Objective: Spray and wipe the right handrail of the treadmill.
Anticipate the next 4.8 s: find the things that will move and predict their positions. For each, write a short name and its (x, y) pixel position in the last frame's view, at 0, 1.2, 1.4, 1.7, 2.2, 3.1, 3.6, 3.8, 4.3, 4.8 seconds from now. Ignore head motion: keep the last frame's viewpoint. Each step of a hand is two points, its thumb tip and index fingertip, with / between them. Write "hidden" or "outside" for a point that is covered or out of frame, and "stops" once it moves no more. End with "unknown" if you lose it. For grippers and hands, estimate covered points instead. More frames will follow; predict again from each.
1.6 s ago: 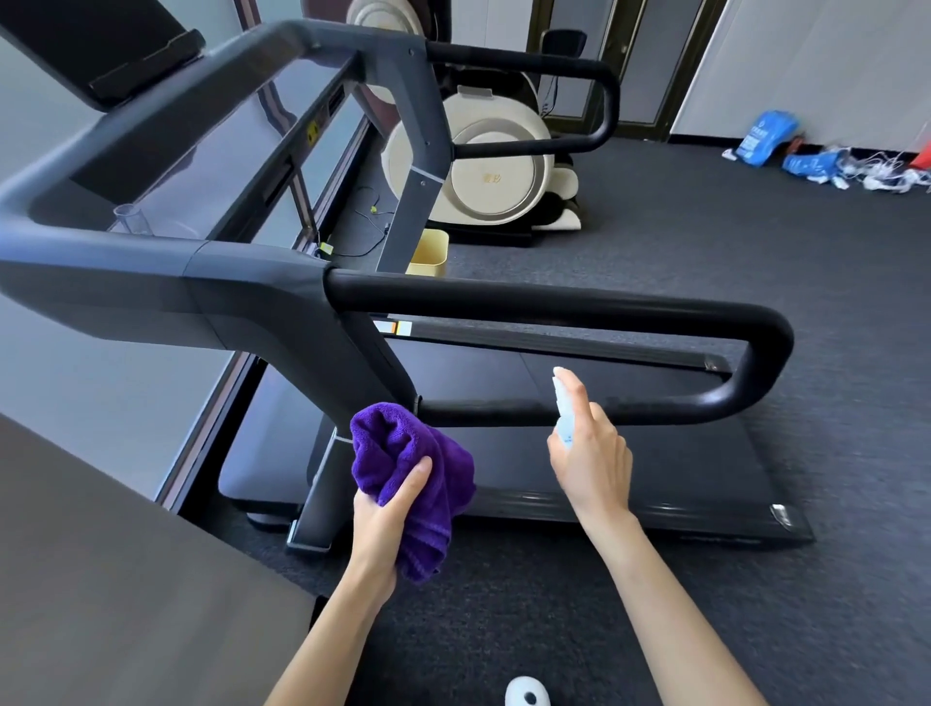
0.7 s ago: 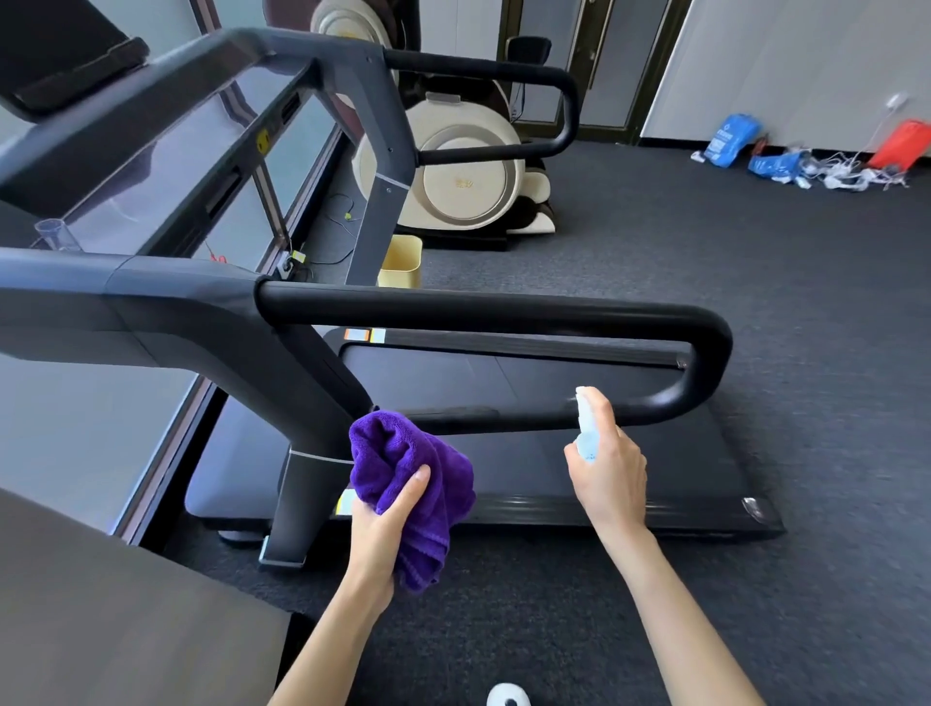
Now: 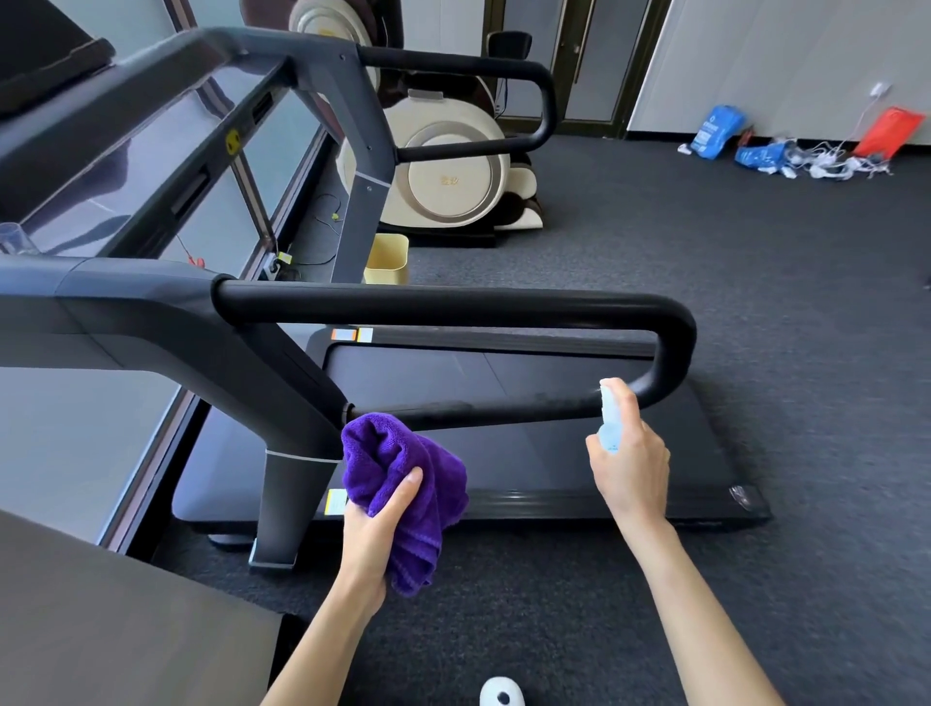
purple cleaning cloth: (406, 491) (386, 381) (417, 405) (433, 407) (421, 409) (448, 401) (602, 393) (502, 399) (575, 394) (641, 374)
small white spray bottle: (610, 419) (606, 418) (609, 431) (614, 447) (594, 429) (624, 422) (697, 447) (676, 436) (704, 445) (732, 449)
left hand: (421, 478)/(411, 456) (408, 397)/(381, 353) (429, 422)/(406, 379) (457, 404)/(434, 386) (433, 412)/(409, 398) (456, 384)/(431, 395) (606, 385)/(583, 385) (506, 389)/(482, 397) (580, 379)/(558, 392) (632, 344)/(629, 361)
right hand: (604, 443)/(606, 385) (590, 431)/(597, 372) (592, 445)/(599, 385) (594, 460)/(602, 399) (578, 443)/(582, 383) (611, 436)/(614, 379) (675, 455)/(695, 398) (655, 447)/(672, 391) (682, 454)/(703, 398) (704, 456)/(732, 399)

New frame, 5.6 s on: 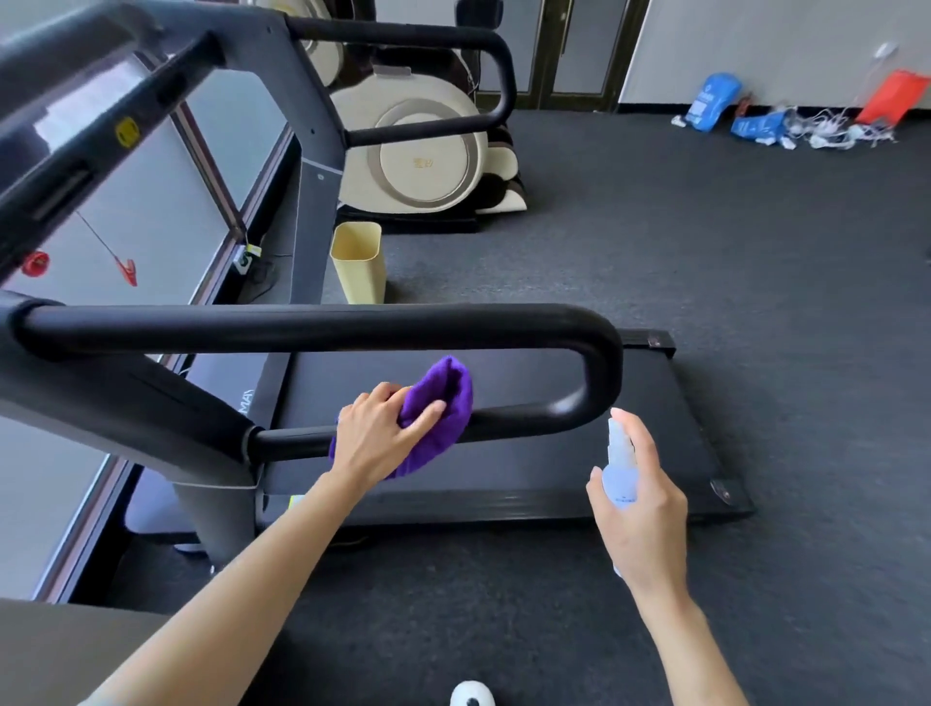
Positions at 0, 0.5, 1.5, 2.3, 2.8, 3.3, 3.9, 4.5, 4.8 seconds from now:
purple cleaning cloth: (431, 413) (526, 407) (492, 412) (399, 423) (254, 495) (319, 452) (366, 448) (396, 445) (442, 447)
small white spray bottle: (620, 469) (644, 489) (557, 454) (519, 493) (484, 488) (514, 493) (536, 505) (563, 491) (581, 501)
left hand: (440, 405)/(424, 393) (579, 437)/(555, 374) (529, 436)/(515, 385) (435, 447)/(419, 395) (281, 485)/(249, 471) (267, 425)/(269, 463) (319, 420)/(346, 439) (357, 410)/(376, 435) (396, 406)/(419, 429)
right hand: (595, 477)/(615, 416) (618, 495)/(641, 434) (542, 466)/(550, 400) (505, 501)/(507, 436) (469, 501)/(466, 436) (497, 509)/(491, 441) (515, 525)/(507, 455) (543, 505)/(546, 439) (560, 513)/(563, 450)

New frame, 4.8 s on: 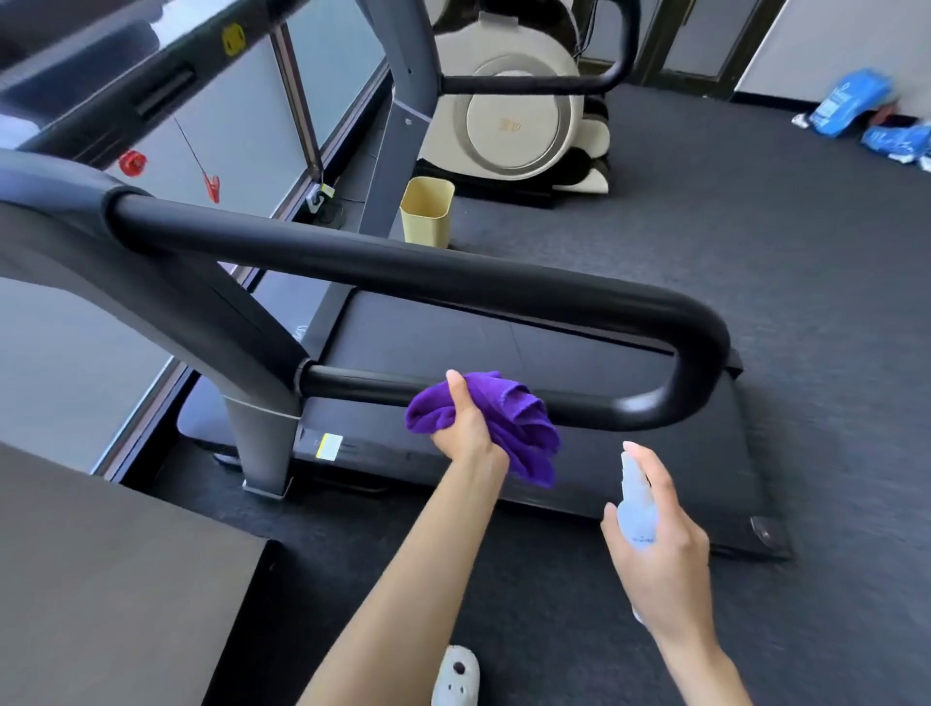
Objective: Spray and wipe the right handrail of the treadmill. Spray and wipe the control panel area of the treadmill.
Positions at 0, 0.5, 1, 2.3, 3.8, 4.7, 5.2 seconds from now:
purple cleaning cloth: (492, 419) (499, 408) (510, 417) (670, 421) (695, 365) (552, 331) (466, 320)
small white spray bottle: (636, 509) (672, 537) (733, 552) (782, 374) (756, 296) (636, 229) (526, 196)
left hand: (453, 368)/(471, 396) (469, 364)/(457, 405) (484, 371)/(480, 403) (631, 377)/(662, 395) (692, 322)/(663, 368) (545, 248)/(462, 324) (441, 244)/(385, 299)
right hand: (607, 516)/(630, 451) (638, 543)/(668, 477) (691, 548)/(735, 488) (753, 388)/(771, 328) (741, 318)/(740, 275) (623, 250)/(616, 196) (515, 223)/(498, 159)

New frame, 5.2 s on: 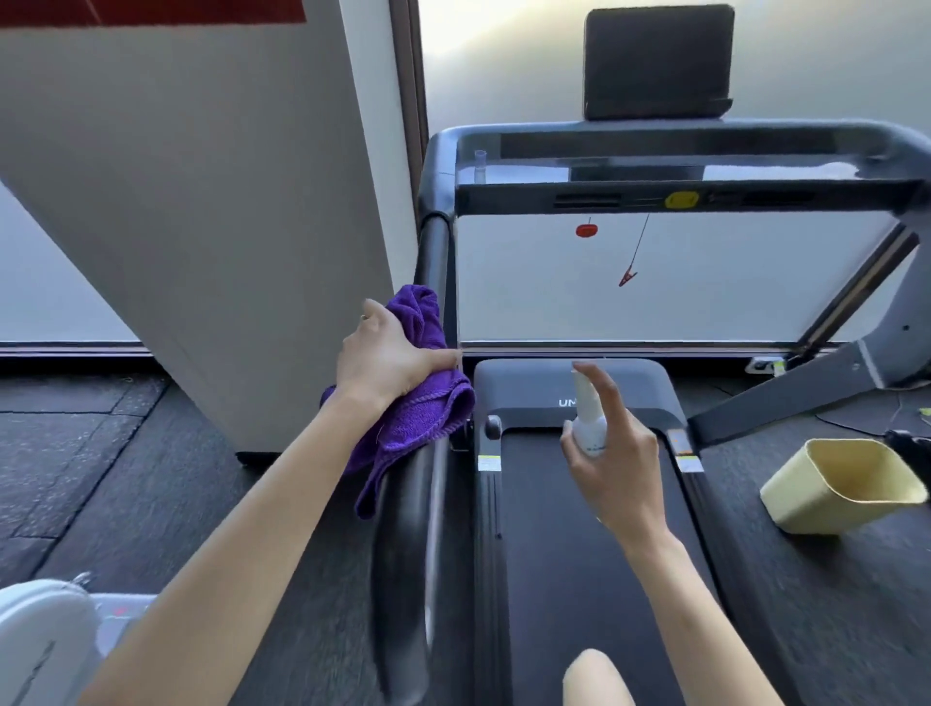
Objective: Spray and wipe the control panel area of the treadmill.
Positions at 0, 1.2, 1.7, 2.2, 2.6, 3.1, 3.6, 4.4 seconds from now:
purple cleaning cloth: (415, 393) (432, 264) (432, 253) (440, 225) (433, 230) (427, 220) (431, 207) (436, 184)
small white spray bottle: (589, 419) (507, 132) (508, 128) (520, 122) (520, 132) (506, 126) (493, 127) (504, 90)
left hand: (462, 349)/(390, 326) (468, 240)/(408, 229) (457, 271)/(402, 230) (462, 215)/(402, 214) (451, 214)/(399, 215) (427, 193)/(398, 222) (433, 182)/(407, 210) (438, 166)/(413, 177)
right hand: (567, 428)/(577, 362) (503, 155)/(476, 96) (507, 146)/(479, 105) (517, 142)/(490, 100) (520, 151)/(491, 115) (508, 144)/(473, 104) (496, 141)/(464, 106) (511, 107)/(487, 63)

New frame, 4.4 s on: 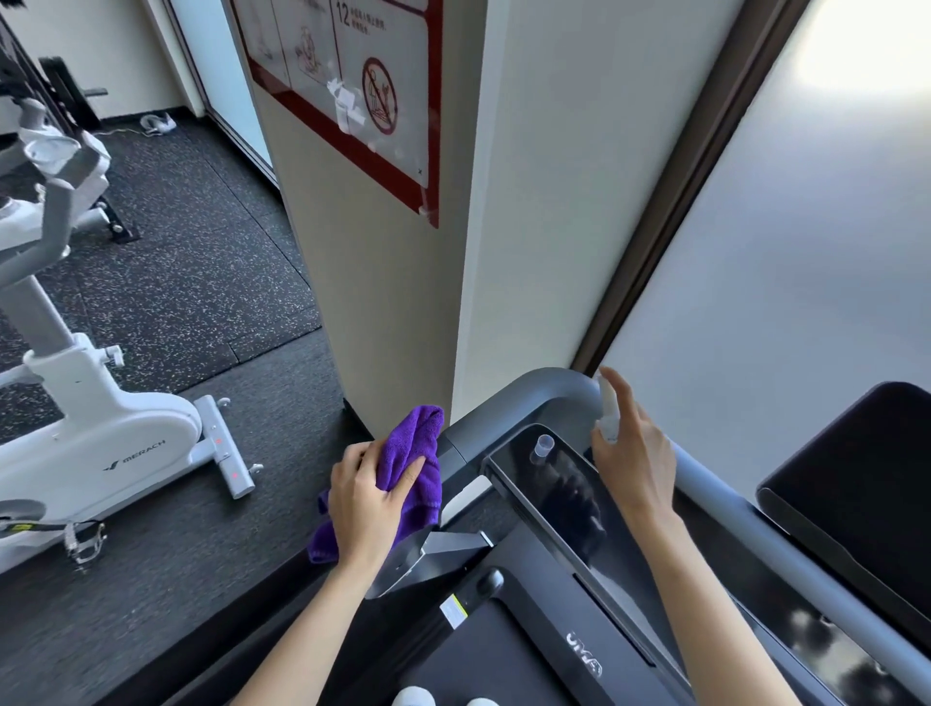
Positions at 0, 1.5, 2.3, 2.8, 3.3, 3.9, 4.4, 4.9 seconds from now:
purple cleaning cloth: (403, 477) (405, 483) (406, 480) (484, 420) (437, 463) (432, 461) (448, 451) (534, 387)
small white spray bottle: (608, 412) (658, 496) (551, 434) (579, 444) (555, 430) (569, 436) (580, 436) (652, 469)
clear plastic bottle cap: (543, 447) (543, 447) (538, 446) (564, 457) (538, 441) (553, 448) (564, 448) (629, 474)
left hand: (420, 461)/(396, 447) (430, 474)/(402, 453) (428, 468)/(403, 450) (509, 407)/(486, 386) (459, 453)/(431, 419) (450, 446)/(423, 435) (459, 448)/(435, 434) (549, 373)/(529, 360)
right hand: (608, 431)/(606, 371) (648, 514)/(663, 456) (543, 447)/(550, 396) (554, 455)/(573, 399) (529, 442)/(545, 385) (544, 448)/(562, 392) (556, 446)/(575, 392) (621, 471)/(654, 417)

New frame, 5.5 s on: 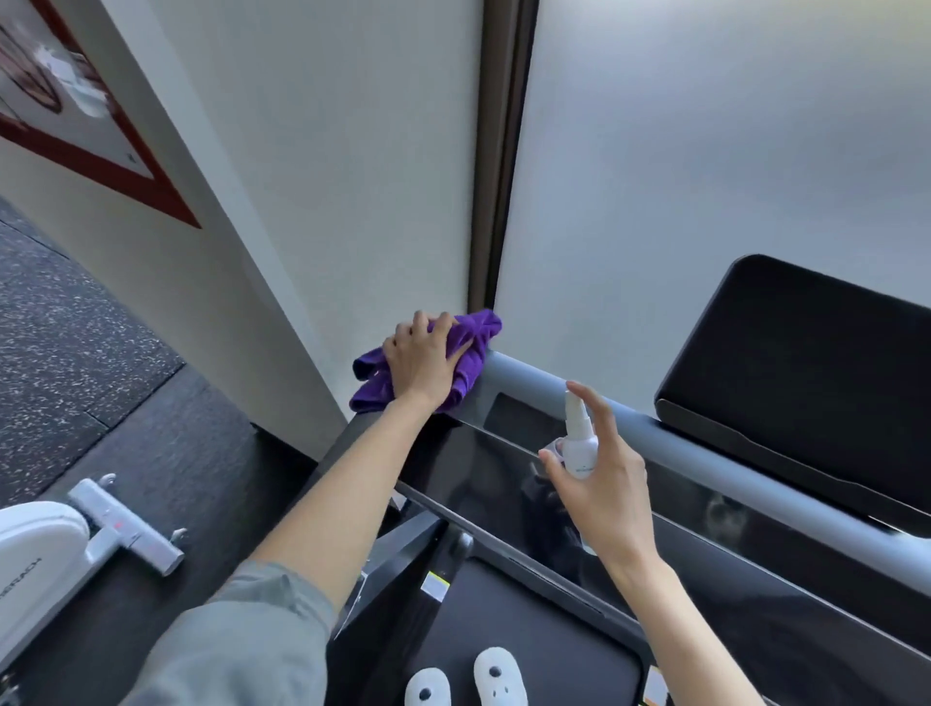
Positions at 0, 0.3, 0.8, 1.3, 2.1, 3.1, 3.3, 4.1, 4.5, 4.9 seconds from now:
purple cleaning cloth: (444, 357) (501, 384) (398, 405) (399, 405) (423, 445) (470, 414) (481, 463) (286, 476) (267, 477) (277, 483)
small white spray bottle: (579, 443) (599, 432) (616, 455) (605, 471) (587, 490) (691, 523) (667, 521) (464, 419) (440, 405) (478, 419)
clear plastic bottle cap: (557, 450) (573, 437) (589, 460) (578, 477) (559, 496) (659, 524) (639, 523) (453, 439) (429, 423) (429, 433)
left hand: (466, 337)/(445, 326) (551, 438)/(555, 418) (397, 406)/(380, 391) (400, 403)/(389, 379) (458, 498)/(459, 467) (518, 420)/(493, 402) (515, 483)/(507, 455) (268, 451)/(254, 441) (240, 457)/(232, 438) (250, 462)/(246, 444)
right hand: (544, 452)/(565, 386) (555, 439)/(587, 373) (574, 459)/(604, 395) (562, 475)/(590, 409) (541, 493)/(573, 425) (638, 518)/(685, 455) (617, 520)/(657, 454) (447, 441)/(449, 375) (427, 430)/(425, 366) (442, 433)/(464, 368)

